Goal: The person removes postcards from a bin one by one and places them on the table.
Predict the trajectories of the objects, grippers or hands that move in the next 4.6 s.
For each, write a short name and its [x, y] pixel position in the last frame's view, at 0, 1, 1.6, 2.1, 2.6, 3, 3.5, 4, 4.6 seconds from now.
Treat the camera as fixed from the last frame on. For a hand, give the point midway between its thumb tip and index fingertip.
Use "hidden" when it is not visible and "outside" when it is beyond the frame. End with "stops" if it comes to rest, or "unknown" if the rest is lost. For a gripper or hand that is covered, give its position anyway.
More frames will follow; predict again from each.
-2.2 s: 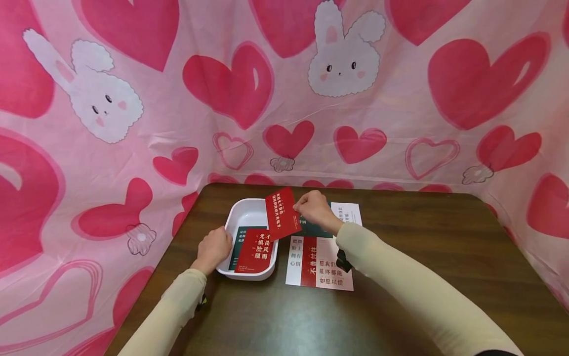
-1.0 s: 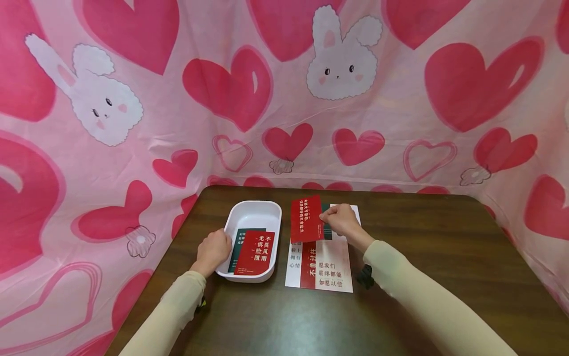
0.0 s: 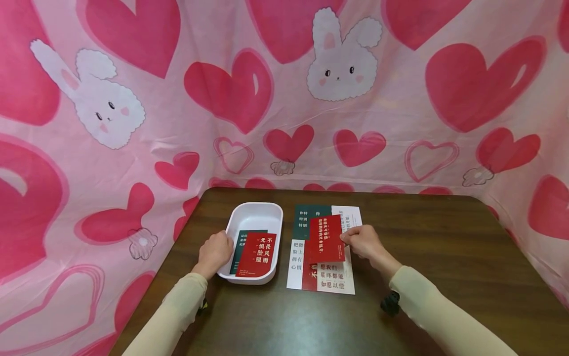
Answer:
red postcard with two lines of small white text: [327, 239] [336, 254] [344, 262] [347, 267] stops
right hand: [343, 240] [353, 256] [362, 264] [366, 271] [368, 273] stops

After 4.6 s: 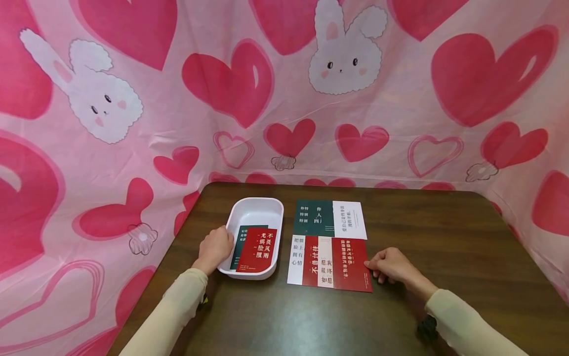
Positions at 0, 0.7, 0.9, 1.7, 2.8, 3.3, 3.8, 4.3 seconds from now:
right hand: [371, 271] [371, 272] [372, 272] [372, 271] [371, 272] [369, 257] [331, 217] [278, 210]

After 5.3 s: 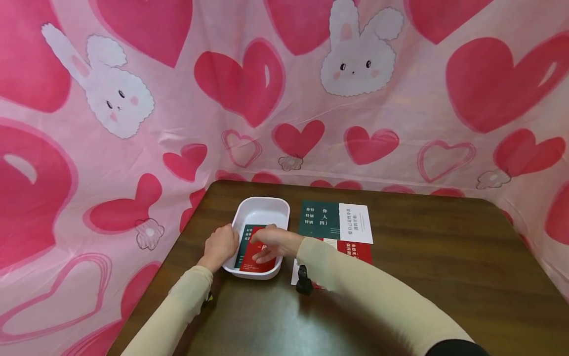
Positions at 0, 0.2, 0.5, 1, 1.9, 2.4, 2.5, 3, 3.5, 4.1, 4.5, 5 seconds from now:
red postcard with large white characters: [260, 250] [259, 250] [259, 251] [251, 249] [248, 244] [247, 242] [247, 241] [252, 237] [257, 232] [262, 226] [267, 220] [280, 216]
right hand: [255, 240] [255, 239] [258, 236] [255, 238] [256, 240] [256, 239] [256, 238] [260, 232] [266, 226] [272, 218] [278, 212] [292, 208]

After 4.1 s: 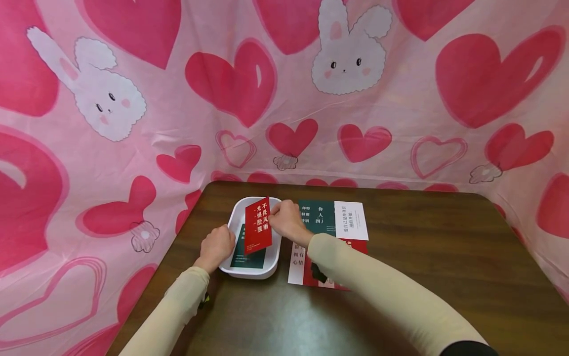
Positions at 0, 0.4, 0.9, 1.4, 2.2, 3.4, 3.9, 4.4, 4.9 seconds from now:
red postcard with large white characters: [258, 225] [263, 219] [275, 215] [292, 207] [315, 203] [340, 202] [350, 207] [359, 212] [363, 216]
right hand: [268, 218] [273, 211] [287, 207] [305, 200] [329, 197] [357, 199] [368, 204] [377, 209] [380, 214]

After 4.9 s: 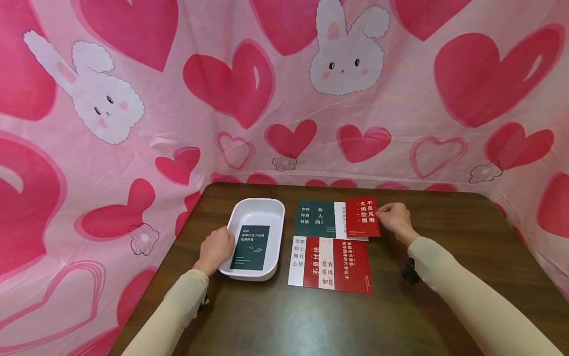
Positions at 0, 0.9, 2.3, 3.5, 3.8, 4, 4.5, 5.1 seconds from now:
right hand: [380, 214] [382, 220] [383, 222] [382, 218] [377, 213] [373, 208] [343, 194] [300, 195]

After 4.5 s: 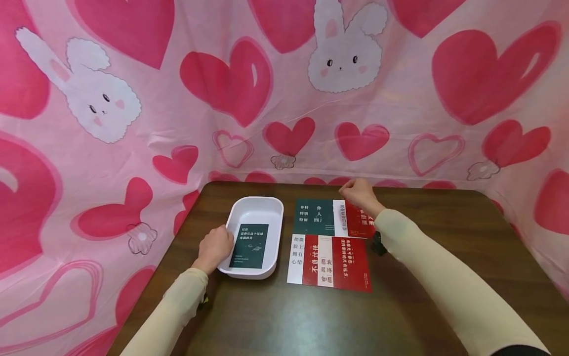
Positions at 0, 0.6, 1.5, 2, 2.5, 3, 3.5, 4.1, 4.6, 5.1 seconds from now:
right hand: [341, 192] [298, 193] [252, 219] [247, 230] [250, 227] [251, 229] [258, 234] [256, 229] [253, 233] [257, 234]

